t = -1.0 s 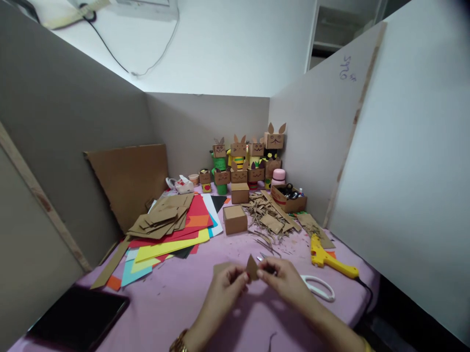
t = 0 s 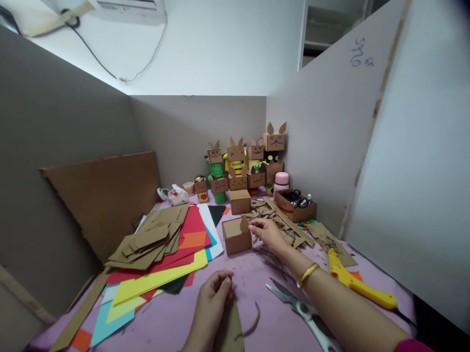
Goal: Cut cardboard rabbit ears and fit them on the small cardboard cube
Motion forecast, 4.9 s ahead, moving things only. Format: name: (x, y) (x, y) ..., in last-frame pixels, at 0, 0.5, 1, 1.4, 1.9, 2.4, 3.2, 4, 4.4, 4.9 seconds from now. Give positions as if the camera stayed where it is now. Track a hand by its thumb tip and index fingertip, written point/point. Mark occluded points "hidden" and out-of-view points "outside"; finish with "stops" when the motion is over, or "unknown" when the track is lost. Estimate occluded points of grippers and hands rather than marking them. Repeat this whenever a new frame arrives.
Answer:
pointed cardboard rabbit ear: (245, 225) (244, 224) (245, 225) (244, 225) (244, 225) (245, 225) (245, 225) (244, 293) (251, 317) (221, 319)
white-handled scissors: (303, 310) (303, 310) (303, 310) (303, 310) (303, 310) (303, 310) (303, 310) (303, 310) (311, 317) (308, 315)
left hand: (233, 277)/(234, 277) (235, 278)/(234, 278) (234, 278)/(235, 279) (233, 279)/(235, 279) (234, 280)/(235, 280) (234, 280)/(235, 280) (234, 280)/(236, 280) (253, 300)/(247, 310) (254, 309)/(257, 334) (224, 313)/(218, 333)
right hand: (247, 224)/(247, 227) (247, 225)/(248, 227) (248, 226)/(248, 227) (248, 226)/(248, 226) (247, 226)/(247, 228) (248, 227)/(248, 228) (248, 226)/(248, 228) (255, 308)/(255, 320) (319, 322)/(313, 311) (325, 339)/(317, 316)

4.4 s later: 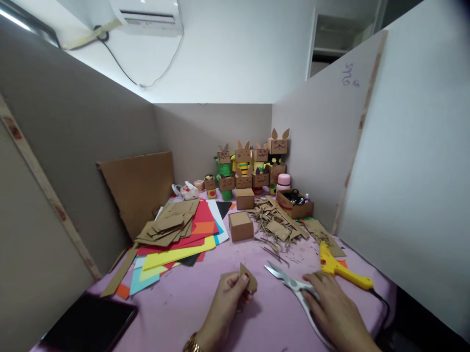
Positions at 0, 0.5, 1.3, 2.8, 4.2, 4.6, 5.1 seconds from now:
pointed cardboard rabbit ear: (248, 279) (226, 279) (225, 283) (230, 291) (220, 280) (222, 281) (231, 288)
small cardboard rectangle: (233, 295) (233, 295) (233, 295) (233, 278) (253, 263) (242, 272) (231, 275)
left hand: (251, 272)/(253, 291) (228, 274)/(223, 289) (225, 282)/(223, 296) (229, 286)/(228, 284) (224, 280)/(225, 283) (225, 282)/(224, 289) (233, 286)/(223, 292)
right hand: (302, 290)/(299, 284) (307, 304)/(303, 290) (276, 343)/(273, 347) (229, 288)/(233, 279) (248, 266)/(247, 278) (246, 262)/(247, 274) (239, 271)/(241, 279)

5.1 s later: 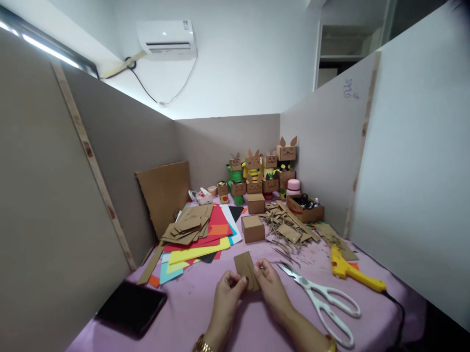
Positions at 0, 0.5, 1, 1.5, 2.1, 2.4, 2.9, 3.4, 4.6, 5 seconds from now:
left hand: (249, 278)/(240, 283) (246, 273)/(241, 268) (248, 277)/(245, 270) (249, 290)/(251, 278) (246, 292)/(251, 281) (246, 292)/(251, 281) (250, 291)/(255, 277) (250, 291)/(255, 278) (253, 278)/(256, 272) (253, 284)/(254, 274)
right hand: (254, 264)/(256, 272) (248, 273)/(249, 282) (249, 274)/(249, 282) (258, 289)/(248, 279) (254, 284)/(248, 280) (253, 278)/(249, 282) (252, 283)/(247, 282) (253, 285)/(247, 284) (251, 284)/(244, 277) (253, 285)/(243, 279)

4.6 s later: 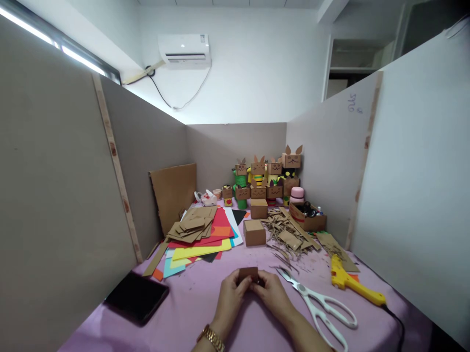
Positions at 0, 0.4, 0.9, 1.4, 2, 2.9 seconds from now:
left hand: (251, 278)/(255, 274) (251, 284)/(253, 276) (250, 284)/(254, 279) (248, 285)/(253, 279) (247, 288)/(249, 281) (244, 292)/(250, 282)

